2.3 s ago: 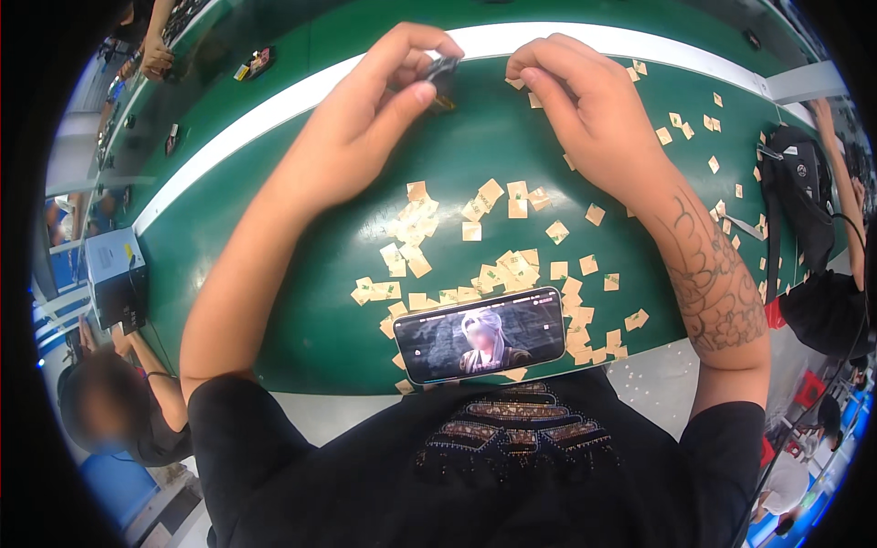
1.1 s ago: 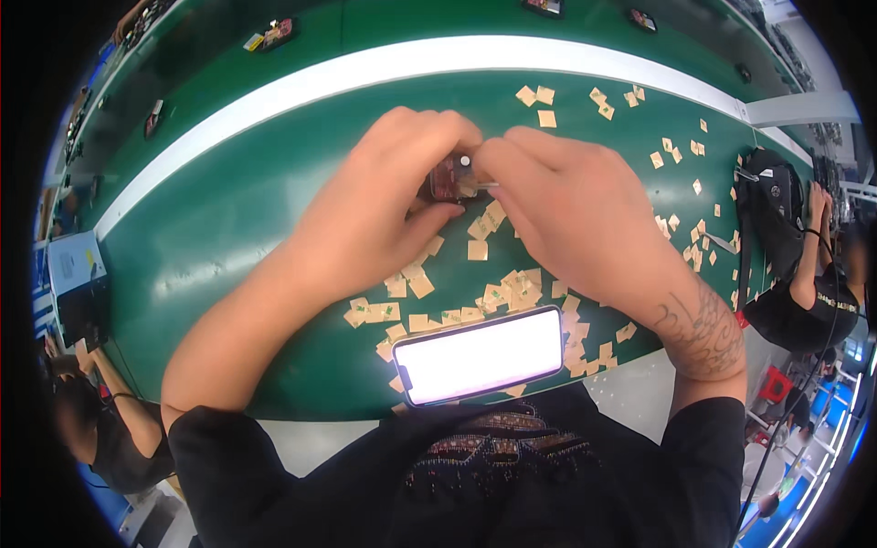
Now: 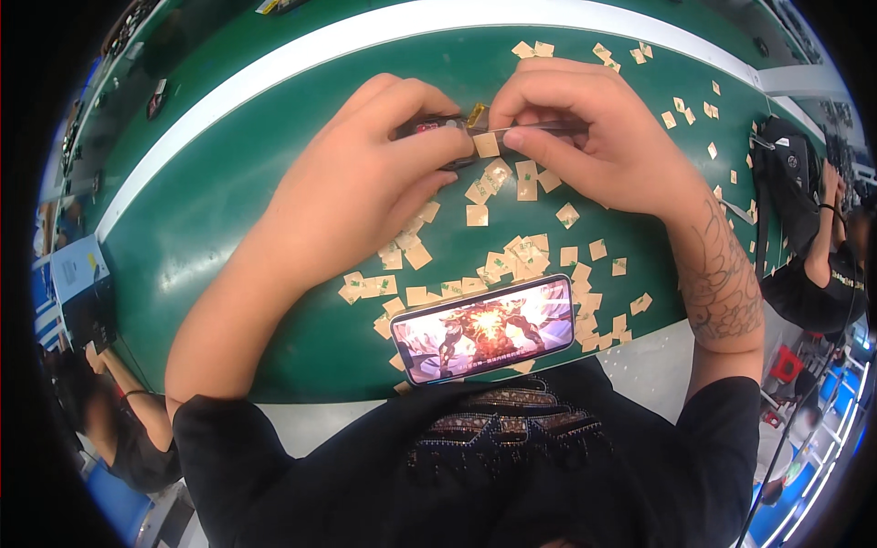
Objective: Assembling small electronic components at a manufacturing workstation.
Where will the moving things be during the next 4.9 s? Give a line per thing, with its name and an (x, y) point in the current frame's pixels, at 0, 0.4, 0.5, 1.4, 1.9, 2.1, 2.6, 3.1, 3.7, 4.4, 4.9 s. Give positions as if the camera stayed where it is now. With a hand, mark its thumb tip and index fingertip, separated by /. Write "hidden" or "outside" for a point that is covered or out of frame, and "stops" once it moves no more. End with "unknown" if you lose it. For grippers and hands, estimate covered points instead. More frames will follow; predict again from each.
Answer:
metal tweezers: (537, 129) (533, 129) (529, 125) (517, 124) (511, 116) (514, 116) (509, 120) (500, 127) (490, 135) (517, 126) (527, 116)
black watch case with battery: (438, 137) (439, 139) (441, 140) (454, 148) (450, 151) (447, 155) (454, 140) (430, 163) (429, 163) (446, 160) (461, 153)
left hand: (432, 176)/(461, 150) (426, 174)/(441, 151) (431, 175)/(441, 152) (428, 180)/(429, 161) (432, 180)/(436, 151) (431, 186)/(441, 146) (427, 182)/(445, 157) (434, 173)/(438, 162) (414, 180)/(419, 164) (420, 195)/(443, 138) (430, 186)/(454, 140)
right hand: (509, 136)/(509, 125) (510, 135)/(509, 129) (510, 130)/(507, 124) (501, 142)/(510, 124) (497, 153)/(471, 84) (509, 149)/(475, 94) (523, 143)/(483, 111) (476, 168)/(465, 119) (470, 174)/(463, 128) (472, 145)/(473, 132) (492, 145)/(488, 109)

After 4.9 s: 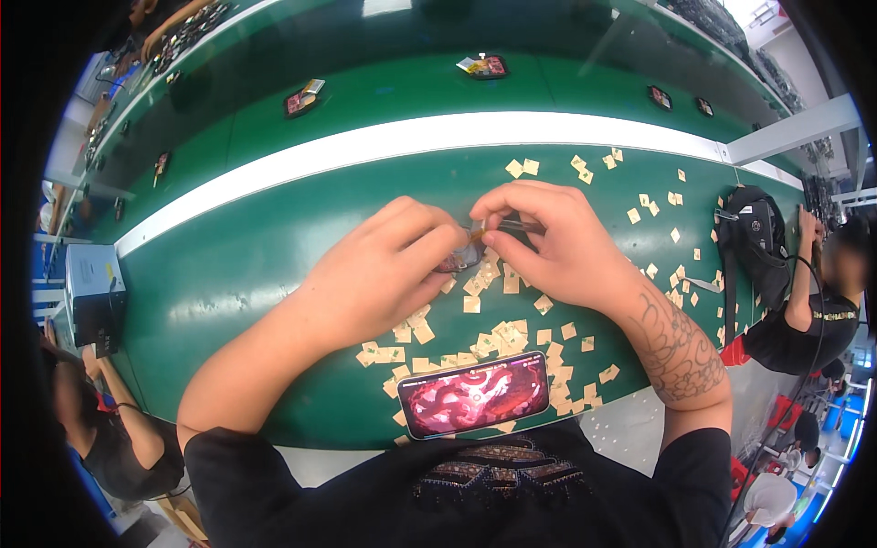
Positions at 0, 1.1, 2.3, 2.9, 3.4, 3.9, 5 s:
metal tweezers: (513, 225) (527, 223) (509, 247) (501, 248) (493, 239) hidden (531, 178)
black watch case with battery: (460, 253) (460, 246) (455, 258) (455, 259) (450, 258) (456, 256) (419, 147)
left hand: (435, 278)/(456, 244) (436, 280)/(464, 254) (439, 280)/(459, 238) (443, 280)/(459, 236) (443, 278)/(455, 236) (438, 277)/(452, 236) (404, 165)/(417, 142)
right hand: (485, 248)/(483, 219) (498, 235)/(491, 218) (483, 255)/(474, 241) (483, 252)/(475, 241) (475, 248)/(470, 237) (501, 278)/(485, 238) (523, 180)/(513, 165)

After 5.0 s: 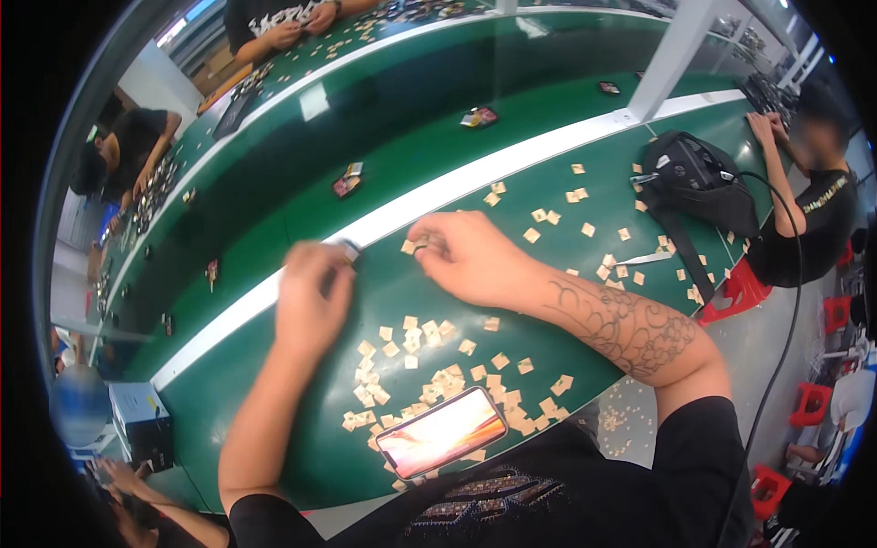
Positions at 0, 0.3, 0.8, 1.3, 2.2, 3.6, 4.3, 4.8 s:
metal tweezers: (430, 244) (426, 243) (419, 241) (411, 239) (445, 280) (433, 285) stops
black watch case with battery: (345, 252) (365, 166) (353, 178) stops
black watch case with battery: (480, 118) (480, 118) (446, 187) (402, 290) (401, 305) (400, 317) stops
left hand: (339, 271)/(339, 251) (379, 182)/(375, 128) (482, 123)/(500, 104) (415, 311)/(410, 257) (404, 329)/(397, 273) (402, 334)/(396, 309) (400, 330)/(388, 297) (401, 330)/(389, 296)
right hand: (421, 249)/(415, 239) (420, 238)/(417, 235) (434, 264)/(429, 271) (417, 238)/(401, 244) (434, 294)/(420, 282) (422, 301)/(405, 287) (424, 303)/(411, 284) (423, 302)/(414, 286)

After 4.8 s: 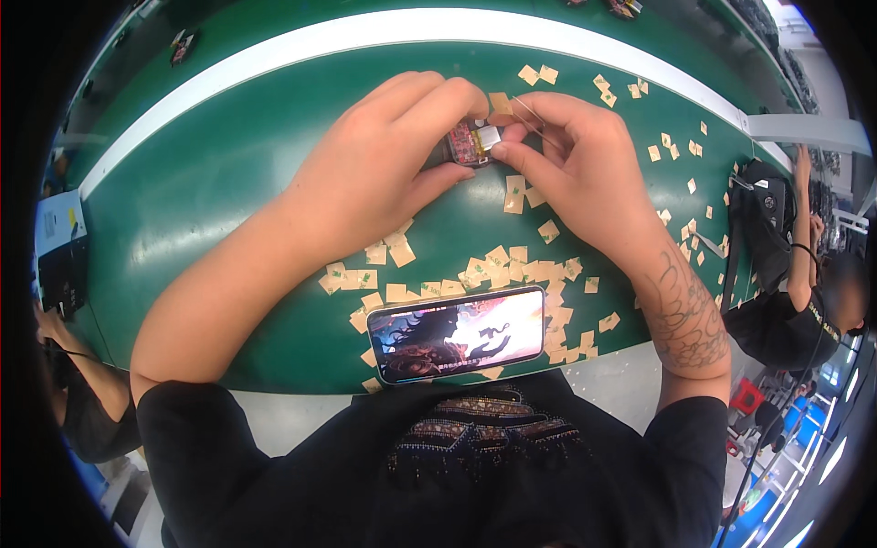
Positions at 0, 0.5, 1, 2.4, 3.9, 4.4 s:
metal tweezers: (540, 129) (533, 114) (533, 116) hidden (561, 122) (539, 139)
black watch case with battery: (471, 142) (462, 136) (458, 140) hidden (674, 28) (674, 28)
black watch case with battery: (625, 7) (625, 7) (625, 7) (667, 35) (473, 134) (474, 142)
tan backing paper square: (500, 104) (499, 91) (498, 87) hidden hidden hidden
left hand: (453, 169)/(474, 117) (452, 165)/(473, 106) (452, 169)/(469, 118) (656, 35)/(661, 19) (450, 171)/(488, 76) (451, 176)/(487, 92)
right hand: (506, 148)/(502, 122) (507, 135)/(499, 123) (494, 138)/(491, 123) (532, 96)/(520, 87) (524, 133)/(522, 110) (507, 155)/(496, 118)

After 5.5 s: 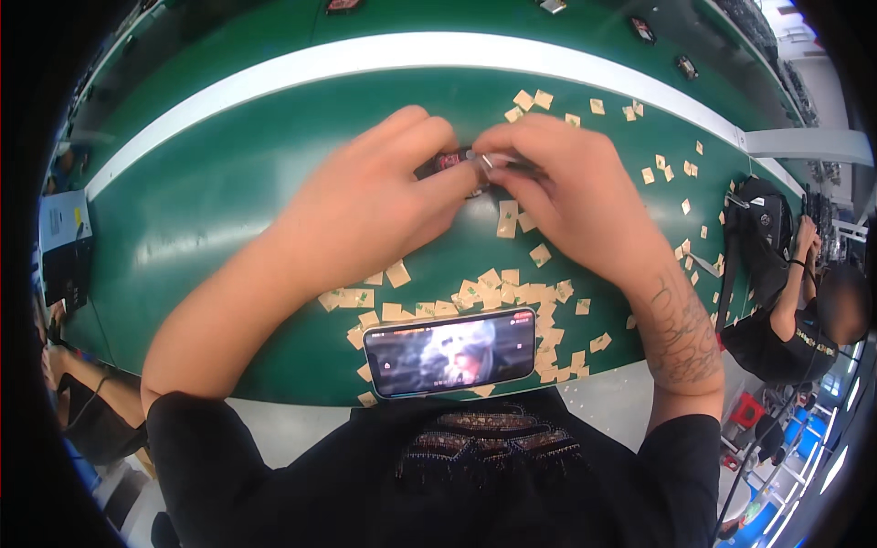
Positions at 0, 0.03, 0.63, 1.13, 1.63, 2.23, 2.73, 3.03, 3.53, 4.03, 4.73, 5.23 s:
metal tweezers: (521, 167) (521, 169) (524, 163) (518, 159) (514, 159) (520, 146) hidden hidden hidden (501, 170) (517, 171) (563, 155)
black watch case with battery: (459, 167) (463, 170) (462, 177) (451, 178) (450, 185) (465, 189) (577, 28) (602, 28) (648, 32) stops
black watch case with battery: (551, 4) (551, 4) (551, 4) (551, 4) (551, 4) (551, 4) (551, 4) (551, 4) (591, 152) (499, 163) (485, 156) (488, 160)
tan backing paper square: hidden hidden hidden hidden hidden hidden hidden hidden hidden (489, 177) (490, 172) (506, 152)
left hand: (439, 202)/(466, 177) (439, 204)/(466, 178) (445, 203)/(468, 158) (446, 203)/(468, 150) (448, 205)/(468, 149) (444, 201)/(462, 155) (522, 46)/(548, 23) (595, 26)/(631, 1) (511, 165)/(544, 118) (463, 195)/(486, 142) (461, 196)/(482, 140) (462, 195)/(478, 141)
right hand: (499, 170)/(488, 149) (498, 175)/(488, 154) (494, 181)/(485, 156) (488, 179)/(485, 151) (490, 179)/(488, 155) (488, 159)/(486, 133) (542, 99)/(540, 105) (539, 102)/(540, 107) (592, 100)/(575, 83) (530, 177)/(527, 166) (547, 177)/(524, 158) (539, 174)/(533, 150)

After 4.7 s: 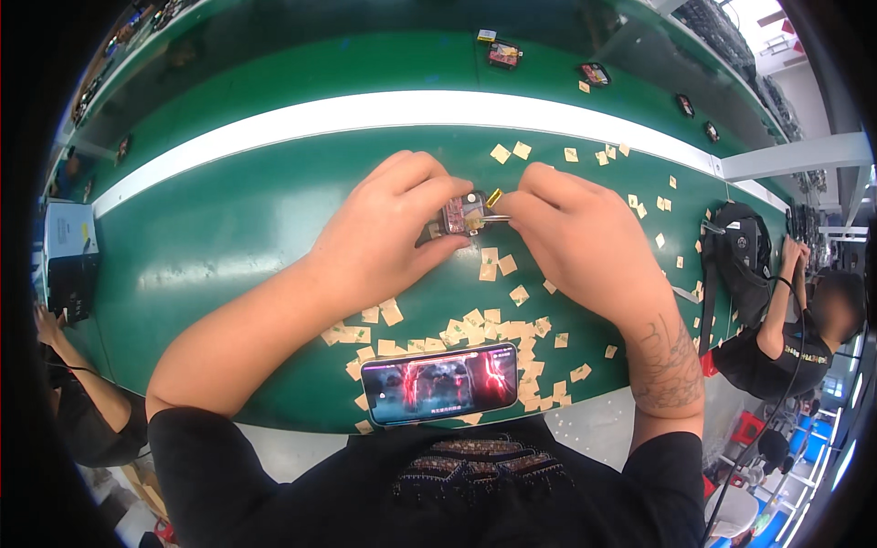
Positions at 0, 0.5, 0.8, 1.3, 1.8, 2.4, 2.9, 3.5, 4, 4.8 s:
metal tweezers: (497, 218) (539, 201) (526, 222) (535, 202) (507, 214) (511, 205) (501, 197) hidden hidden (518, 221)
black watch case with battery: (463, 214) (462, 215) (465, 219) (463, 215) (460, 222) (456, 222) (453, 224) (499, 51) hidden hidden
black watch case with battery: (504, 55) (504, 55) (504, 55) (504, 55) (504, 55) (504, 55) (504, 55) (504, 55) (670, 118) (459, 230)
tan backing paper square: (474, 219) (488, 200) (498, 229) hidden hidden (481, 200) (473, 185) hidden hidden hidden
left hand: (449, 241)/(466, 190) (449, 241)/(462, 191) (447, 244)/(461, 200) (446, 243)/(460, 214) (447, 245)/(454, 214) (449, 245)/(452, 205) (442, 243)/(455, 203) (492, 68)/(499, 45) (590, 97)/(615, 75) (414, 250)/(436, 190)
right hand: (525, 223)/(504, 206) (518, 219)/(512, 198) (508, 216)/(494, 197) (510, 210)/(494, 191) (486, 221)/(479, 200) (487, 217)/(476, 194) (478, 204)/(478, 189) (505, 165)/(500, 160) (541, 152)/(536, 149) (499, 221)/(496, 214)

